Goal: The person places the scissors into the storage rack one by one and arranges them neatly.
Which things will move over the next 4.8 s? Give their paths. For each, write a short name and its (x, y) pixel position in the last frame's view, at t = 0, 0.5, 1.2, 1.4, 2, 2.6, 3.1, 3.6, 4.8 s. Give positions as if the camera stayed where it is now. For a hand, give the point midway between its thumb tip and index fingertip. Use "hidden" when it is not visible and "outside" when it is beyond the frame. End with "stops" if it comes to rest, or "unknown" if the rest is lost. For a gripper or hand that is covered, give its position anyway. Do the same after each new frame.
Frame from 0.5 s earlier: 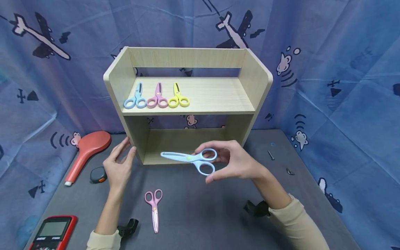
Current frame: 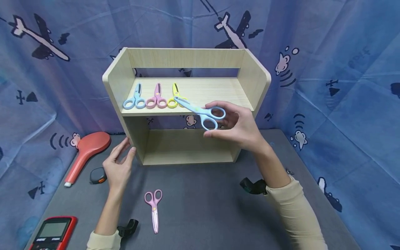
light blue scissors with blade cover: (200, 111) (201, 88) (198, 91) (199, 92) (199, 92) stops
right hand: (212, 122) (208, 97) (203, 98) (204, 99) (204, 99) (202, 100) (203, 99) (203, 99) (171, 179)

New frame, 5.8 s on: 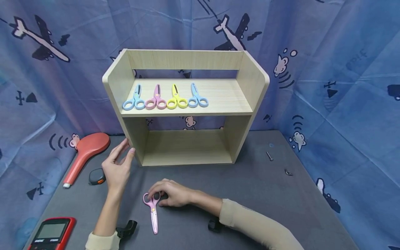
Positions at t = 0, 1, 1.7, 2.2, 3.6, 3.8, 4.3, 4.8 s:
pink scissors with blade cover: (153, 209) (160, 218) (166, 220) (179, 219) (217, 94) (220, 90) (219, 92) (217, 95)
right hand: (160, 201) (168, 206) (176, 211) (192, 217) (224, 105) (225, 98) stops

